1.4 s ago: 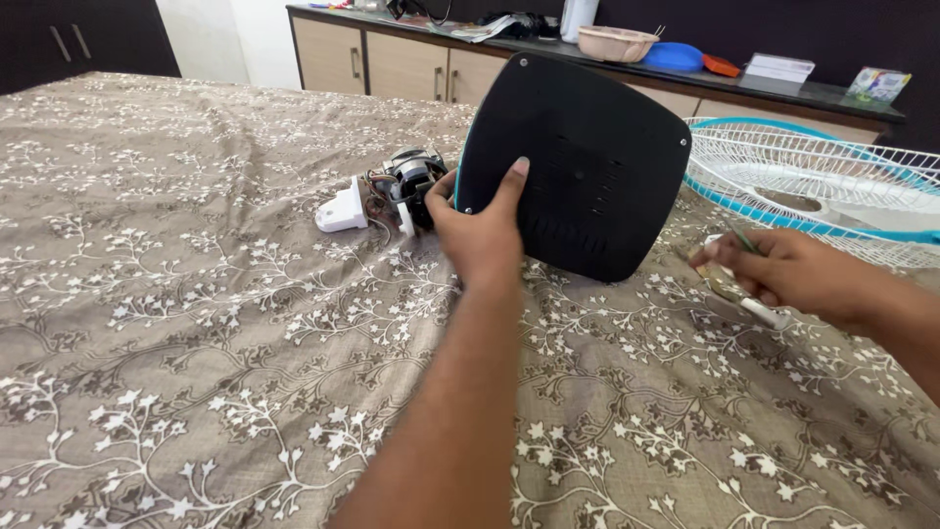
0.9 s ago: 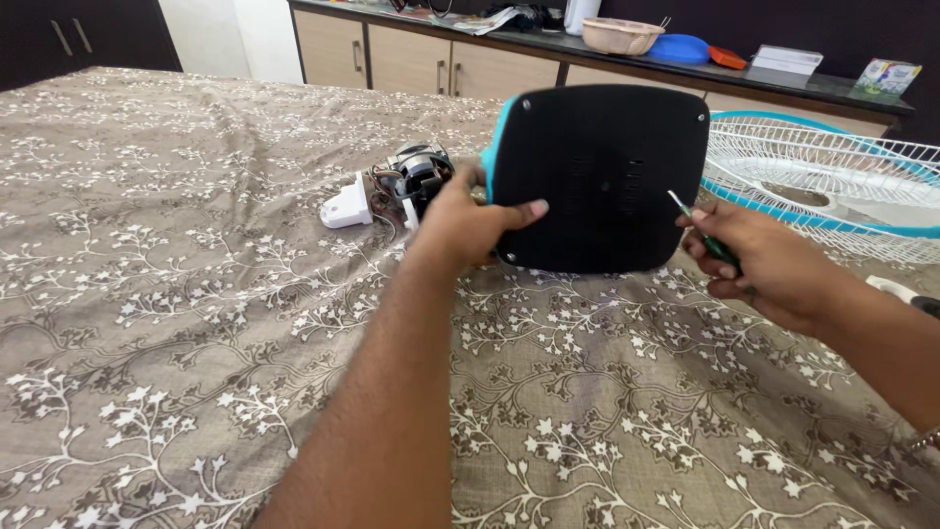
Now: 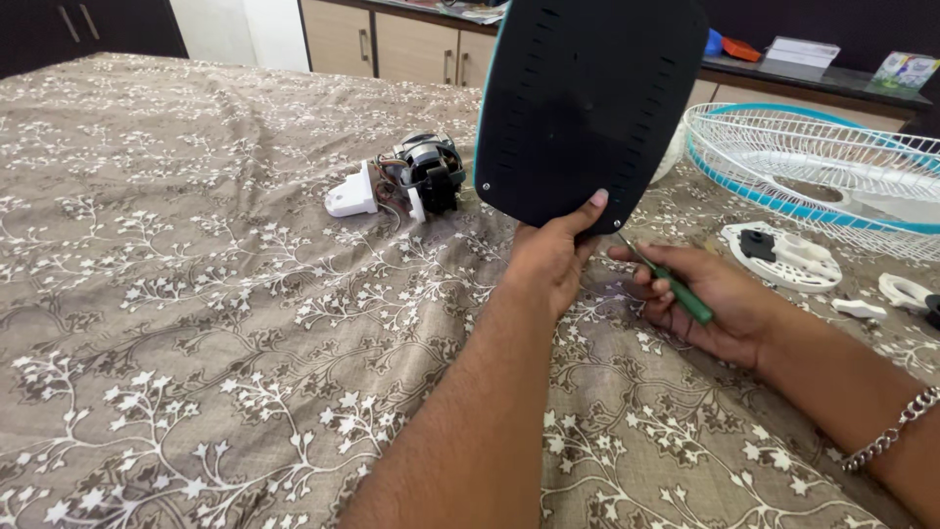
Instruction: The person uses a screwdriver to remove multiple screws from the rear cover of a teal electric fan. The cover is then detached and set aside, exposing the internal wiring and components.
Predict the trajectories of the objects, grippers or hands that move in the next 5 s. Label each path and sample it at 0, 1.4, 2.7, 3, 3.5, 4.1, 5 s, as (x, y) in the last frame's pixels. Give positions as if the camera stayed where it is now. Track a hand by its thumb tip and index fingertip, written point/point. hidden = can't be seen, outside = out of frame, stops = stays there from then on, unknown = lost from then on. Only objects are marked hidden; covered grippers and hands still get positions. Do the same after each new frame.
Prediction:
teal fan base with black cover: (587, 106) (621, 115) (629, 108) (634, 108) (619, 102) (610, 95) (604, 102)
green-handled screwdriver: (665, 279) (669, 280) (665, 281) (646, 245) (655, 240) stops
small silver screw: (486, 187) (511, 192) (521, 189) (529, 190) (526, 185) (520, 185) (518, 185)
left hand: (603, 201)/(572, 186) (615, 212)/(593, 192) (623, 212)/(589, 180) (624, 214)/(582, 178) (619, 208)/(571, 174) (619, 203)/(565, 172) (616, 203)/(563, 176)
right hand: (648, 244)/(615, 254) (657, 246)/(622, 251) (651, 250)/(625, 261) (651, 257)/(644, 251) (633, 247)/(644, 244) (647, 249)/(644, 241) (645, 238)/(656, 253)

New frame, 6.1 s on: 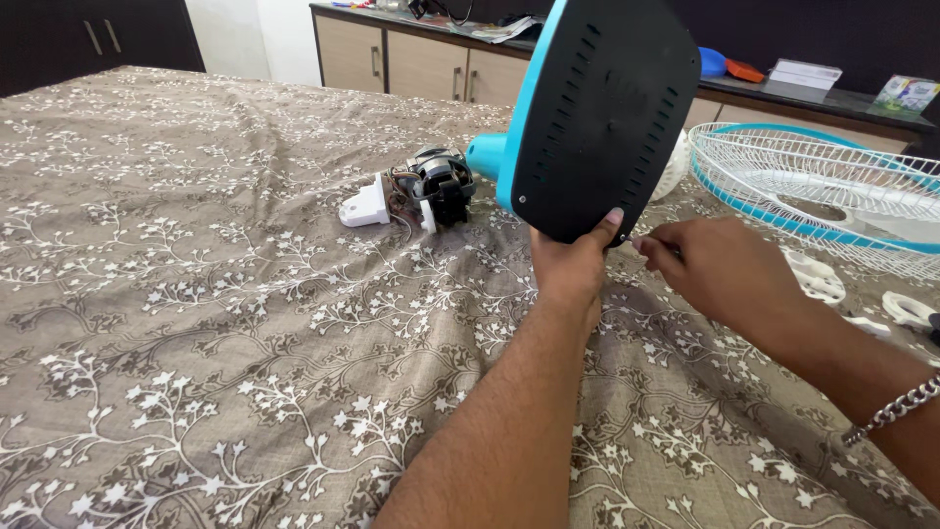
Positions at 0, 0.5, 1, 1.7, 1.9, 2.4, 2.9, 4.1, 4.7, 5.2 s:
teal fan base with black cover: (602, 118) (606, 119) (612, 117) (615, 121) (608, 119) (649, 123) (617, 140) (535, 149) (594, 141) (595, 137)
green-handled screwdriver: (654, 244) (674, 223) (681, 223) (686, 214) (711, 202) (715, 226) (750, 176) (685, 297) stops
small silver screw: (521, 198) (521, 198) (522, 193) (523, 191) (518, 192) (556, 195) (603, 266) (628, 226) (639, 248) (637, 245)
small silver screw: hidden hidden hidden hidden hidden hidden (518, 102) (443, 230) (477, 193) (479, 192)
left hand: (620, 216)/(565, 187) (623, 218)/(573, 190) (628, 218)/(582, 194) (631, 221)/(584, 198) (614, 205)/(567, 189) (593, 181)/(575, 204) (615, 191)/(562, 198) (608, 213)/(587, 204) (628, 227)/(599, 205) (629, 225)/(596, 201)
right hand: (642, 250)/(651, 255) (632, 256)/(645, 245) (642, 252)/(648, 247) (653, 246)/(660, 249) (664, 221)/(666, 231) (663, 222)/(667, 225) (732, 162)/(739, 168) (667, 254)/(634, 262) (668, 263)/(643, 268) (662, 262)/(637, 265)

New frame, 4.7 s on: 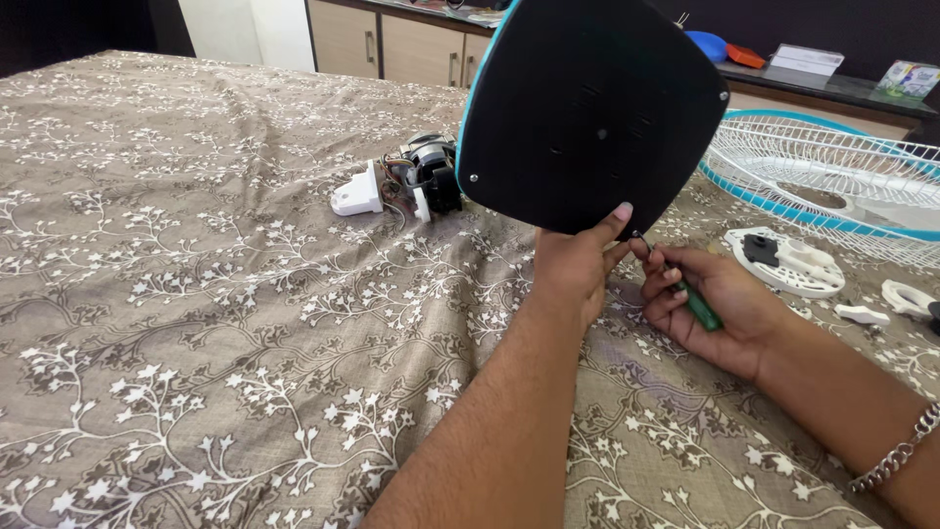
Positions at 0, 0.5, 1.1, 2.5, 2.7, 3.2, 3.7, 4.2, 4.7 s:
teal fan base with black cover: (592, 125) (593, 121) (595, 104) (543, 114) (555, 114) (591, 112) stops
green-handled screwdriver: (686, 289) (683, 288) (668, 257) (701, 267) (690, 276) stops
small silver screw: (636, 234) (634, 232) (635, 223) (622, 211) (630, 215) (639, 228) stops
small silver screw: (473, 178) (475, 177) (481, 179) (444, 191) (451, 187) (478, 186) stops
left hand: (625, 212)/(596, 190) (626, 210)/(593, 186) (629, 208)/(588, 177) (604, 196)/(562, 184) (616, 201)/(572, 182) (634, 213)/(594, 182) stops
right hand: (664, 249)/(640, 254) (659, 248)/(633, 251) (654, 248)/(637, 245) (677, 230)/(653, 249) (666, 242)/(649, 254) (663, 243)/(670, 254) (662, 240)/(664, 251) (673, 239)/(673, 246) (670, 241)/(680, 247)

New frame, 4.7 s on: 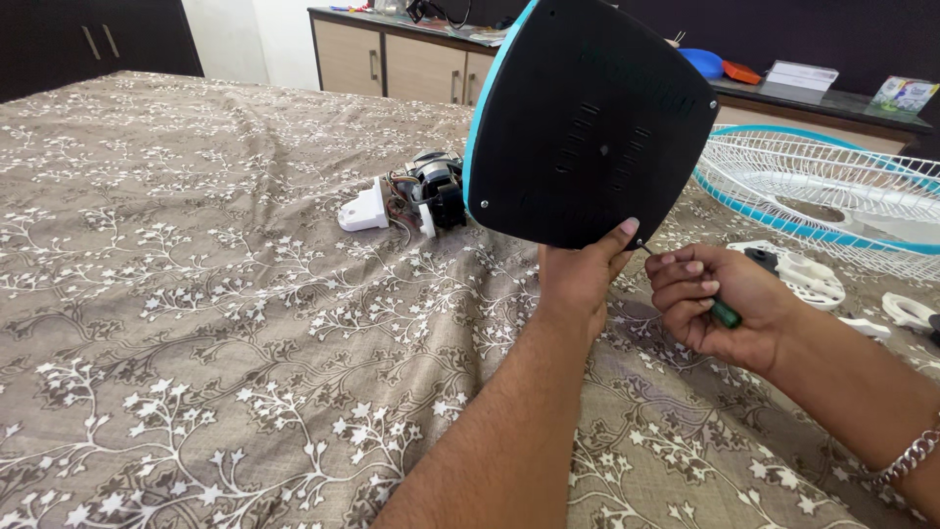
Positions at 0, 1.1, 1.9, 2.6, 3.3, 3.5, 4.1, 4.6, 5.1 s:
teal fan base with black cover: (590, 131) (617, 127) (598, 126) (585, 128) (582, 127) (589, 127) (589, 123) (594, 127) (612, 133)
green-handled screwdriver: (696, 291) (663, 255) (673, 255) (672, 256) (671, 254) (665, 254) (666, 248) (680, 231) (676, 236)
small silver screw: (485, 204) (518, 194) (508, 177) (503, 174) (502, 171) (514, 170) (520, 164) (503, 161) (525, 155)
left hand: (634, 227)/(592, 200) (637, 223)/(602, 194) (637, 224)/(579, 192) (632, 224)/(564, 197) (630, 223)/(553, 197) (635, 225)/(556, 192) (638, 224)/(565, 187) (638, 217)/(586, 195) (637, 220)/(596, 198)
right hand: (670, 254)/(680, 260) (656, 260)/(639, 262) (653, 260)/(675, 259) (660, 257)/(666, 269) (658, 259)/(672, 265) (657, 260)/(663, 260) (662, 260)/(660, 252) (648, 229)/(659, 261) (652, 254)/(651, 273)

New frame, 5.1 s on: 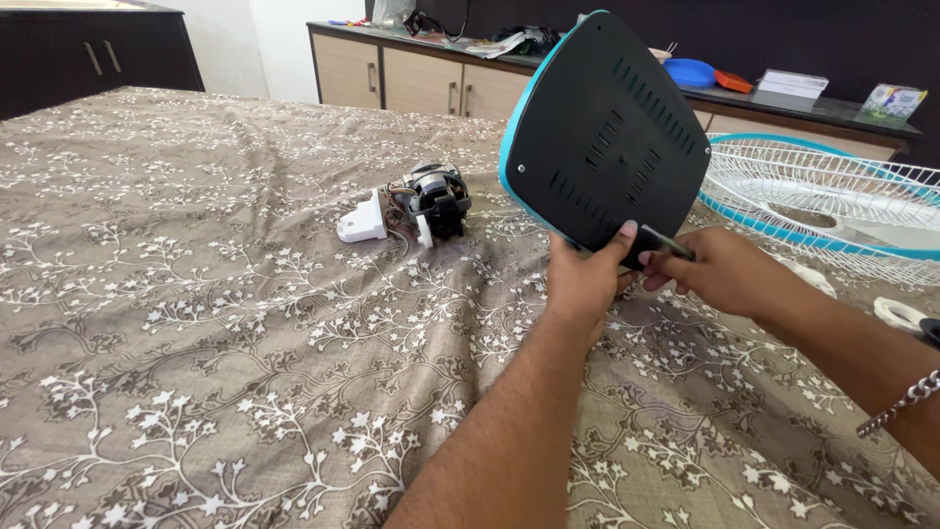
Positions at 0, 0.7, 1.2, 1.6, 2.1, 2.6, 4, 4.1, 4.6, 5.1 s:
teal fan base with black cover: (607, 145) (608, 159) (584, 176) (610, 175) (630, 191) (599, 129) (587, 147) (588, 147) (592, 141) (609, 143)
green-handled screwdriver: (671, 245) (734, 272) (747, 296) (728, 244) (705, 258) (706, 251) (676, 285) (678, 286) (688, 297) (691, 289)
small silver screw: (521, 168) (528, 180) (493, 236) (535, 242) (583, 239) (632, 237) (631, 246) (630, 246) (630, 244) (629, 252)
left hand: (633, 230)/(593, 208) (593, 203)/(557, 212) (551, 216)/(486, 243) (571, 209)/(516, 226) (614, 222)/(567, 236) (613, 202)/(587, 204) (614, 230)/(584, 215) (613, 229)/(582, 214) (616, 229)/(579, 210) (618, 239)/(577, 209)
right hand: (648, 263)/(648, 282) (696, 309)/(699, 303) (716, 330)/(711, 325) (705, 253)/(717, 276) (708, 276)/(698, 246) (710, 269)/(694, 265) (671, 271)/(642, 270) (671, 271)/(641, 271) (670, 263)/(645, 274) (672, 260)/(642, 281)

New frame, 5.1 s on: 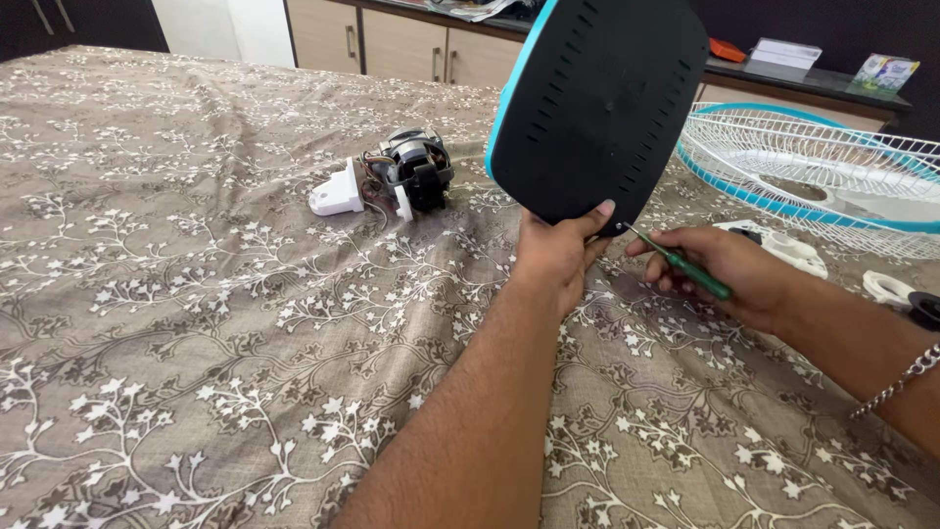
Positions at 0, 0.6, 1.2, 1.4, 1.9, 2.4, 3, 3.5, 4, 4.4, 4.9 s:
teal fan base with black cover: (601, 109) (612, 108) (627, 97) (622, 100) (614, 101) (623, 102) (614, 99) (619, 99) (613, 102) (606, 110) (614, 120)
green-handled screwdriver: (681, 264) (680, 274) (645, 244) (631, 236) (645, 234) (666, 217) (681, 248) (670, 207) (657, 220) (657, 227) (653, 221)
left hand: (608, 212)/(566, 180) (619, 219)/(588, 182) (615, 213)/(591, 179) (612, 212)/(588, 174) (611, 210)/(584, 171) (626, 212)/(587, 176) (627, 209)/(589, 177) (628, 211)/(586, 187) (631, 211)/(580, 178) (626, 201)/(575, 172) (613, 183)/(579, 184)
right hand: (663, 235)/(631, 257) (660, 243)/(637, 264) (650, 246)/(635, 249) (650, 244)/(627, 248) (635, 243)/(639, 235) (641, 219)/(633, 245) (647, 215)/(632, 239) (640, 222)/(637, 244) (635, 241)/(650, 235) (638, 244)/(650, 244) (638, 239)/(645, 264)

